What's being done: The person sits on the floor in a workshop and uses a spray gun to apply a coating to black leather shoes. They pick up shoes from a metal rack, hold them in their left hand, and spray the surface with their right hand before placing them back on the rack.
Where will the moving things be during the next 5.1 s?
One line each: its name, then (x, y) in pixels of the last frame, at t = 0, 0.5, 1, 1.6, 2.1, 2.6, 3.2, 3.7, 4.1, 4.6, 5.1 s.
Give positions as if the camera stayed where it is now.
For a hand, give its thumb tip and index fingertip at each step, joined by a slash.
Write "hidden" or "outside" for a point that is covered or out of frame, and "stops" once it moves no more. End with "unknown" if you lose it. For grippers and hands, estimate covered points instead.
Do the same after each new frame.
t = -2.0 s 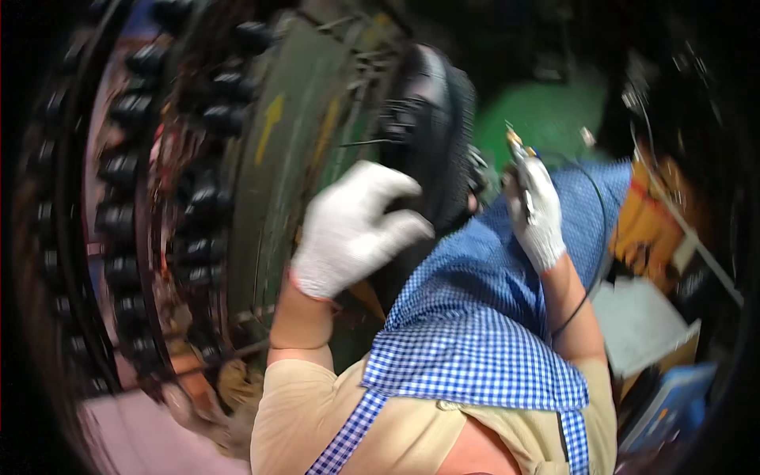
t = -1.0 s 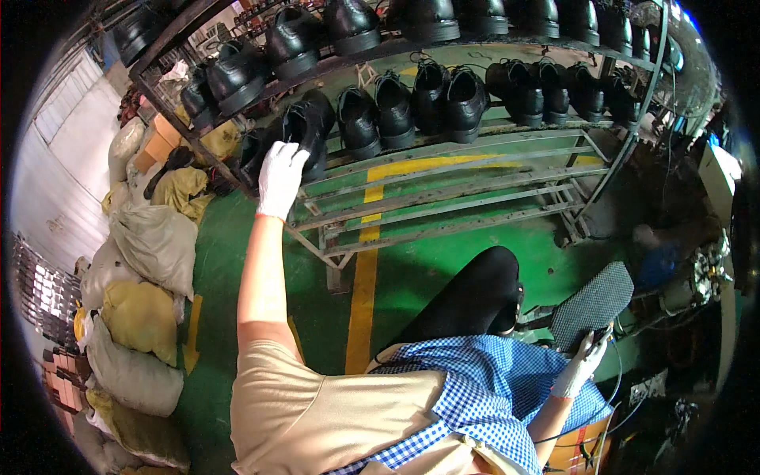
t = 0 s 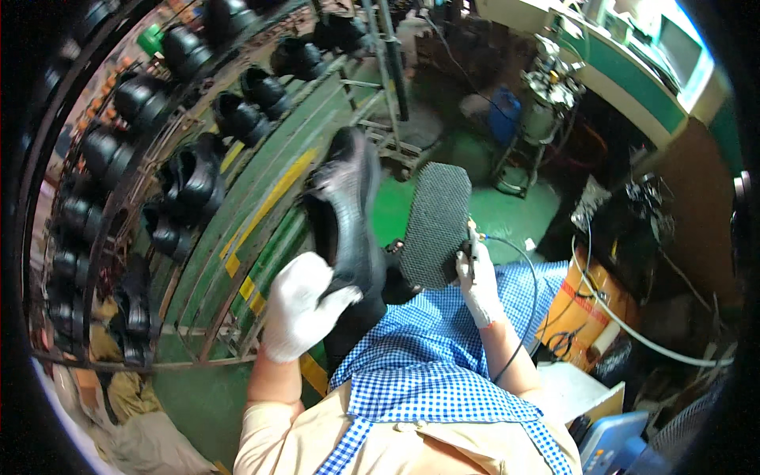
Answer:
black leather shoe: (348, 214) (448, 214) (438, 212) (438, 216) (480, 231) (488, 224) (449, 226) (413, 220) (423, 234) (416, 226) (413, 223)
metal spray gun with hose: (471, 249) (489, 282) (472, 275) (470, 294) (487, 321) (506, 250) (480, 255) (463, 291) (470, 281) (480, 247) (479, 241)
mesh-covered swivel shoe stand: (435, 226) (435, 226) (435, 226) (435, 226) (448, 226) (469, 233) (460, 217) (465, 217) (459, 211) (472, 203) (472, 203)
left hand: (353, 297)/(325, 291) (404, 289)/(418, 272) (381, 288)/(393, 277) (380, 288)/(407, 282) (446, 277)/(473, 271) (497, 190)/(500, 176) (487, 167)/(477, 149) (352, 270)/(359, 242) (411, 321)/(426, 277) (389, 320)/(398, 282) (381, 319)/(389, 281)
right hand: (457, 258)/(466, 240) (474, 290)/(476, 280) (456, 277)/(458, 270) (456, 300)/(458, 297) (473, 324)/(477, 322) (492, 249)/(494, 248) (467, 254)/(471, 251) (450, 293)/(452, 289) (458, 281)/(462, 274) (464, 252)/(473, 241) (464, 242)/(467, 235)

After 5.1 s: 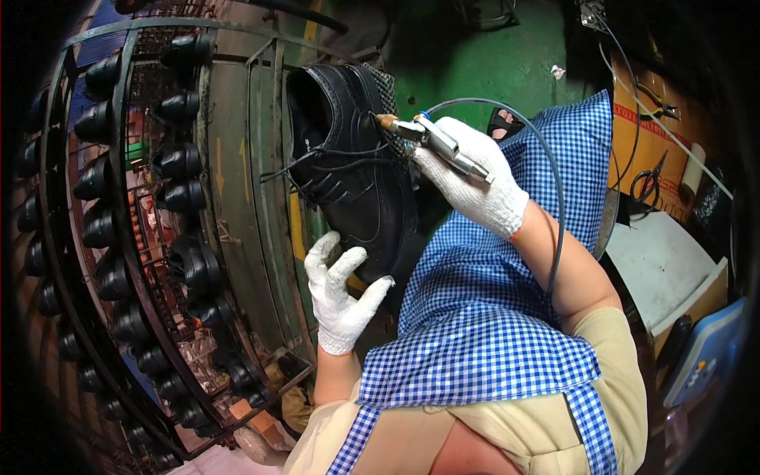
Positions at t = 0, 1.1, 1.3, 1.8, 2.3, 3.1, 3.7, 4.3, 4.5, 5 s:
black leather shoe: (356, 166) (370, 177) (370, 166) (370, 141) (358, 153) (344, 157) (352, 169) (269, 210) (326, 239) (380, 220)
metal spray gun with hose: (436, 142) (512, 262) (530, 253) (532, 150) (455, 118) (495, 159) (523, 158) (498, 154) (486, 150) (499, 218)
mesh-covered swivel shoe stand: (386, 107) (397, 145) (390, 130) (394, 152) (396, 166) (385, 150) stops
left hand: (387, 284)/(359, 252) (404, 271)/(420, 252) (434, 243)/(448, 219) (463, 115)/(440, 84) (385, 40)/(341, 34) (284, 152)/(278, 141) (386, 209)/(384, 177) (265, 211)/(266, 233) (284, 219)/(295, 242) (341, 188)/(346, 202)
right hand: (412, 160)/(415, 145) (492, 280)/(500, 271) (508, 270)/(517, 260) (509, 158)/(515, 150) (431, 132)/(442, 126) (476, 170)/(479, 164) (506, 162)/(509, 156) (482, 157)/(484, 149) (470, 152)/(473, 146) (484, 232)/(479, 220)

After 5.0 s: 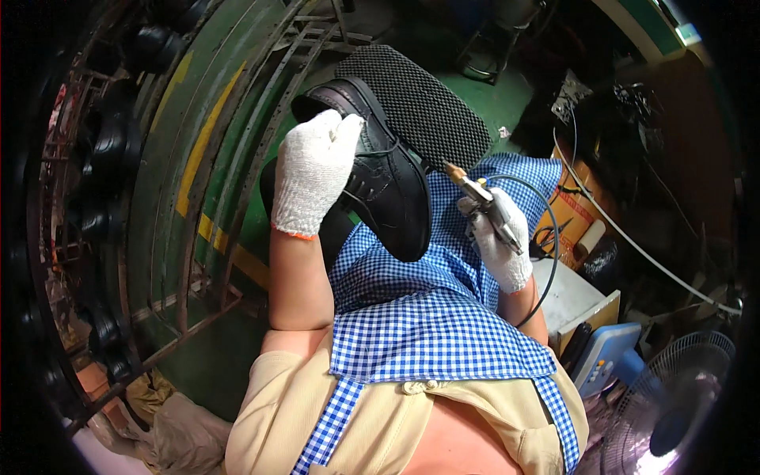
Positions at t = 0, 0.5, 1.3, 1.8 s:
black leather shoe: (375, 169) (373, 162) (376, 169) (347, 182)
metal spray gun with hose: (484, 204) (464, 199) (453, 196) (489, 135)
left hand: (356, 120)/(343, 138) (351, 115)/(334, 134) (363, 126)/(347, 143) (314, 148)/(308, 171)
right hand: (467, 212)/(464, 202) (445, 210)/(447, 202) (433, 206)/(437, 202) (469, 143)/(467, 120)

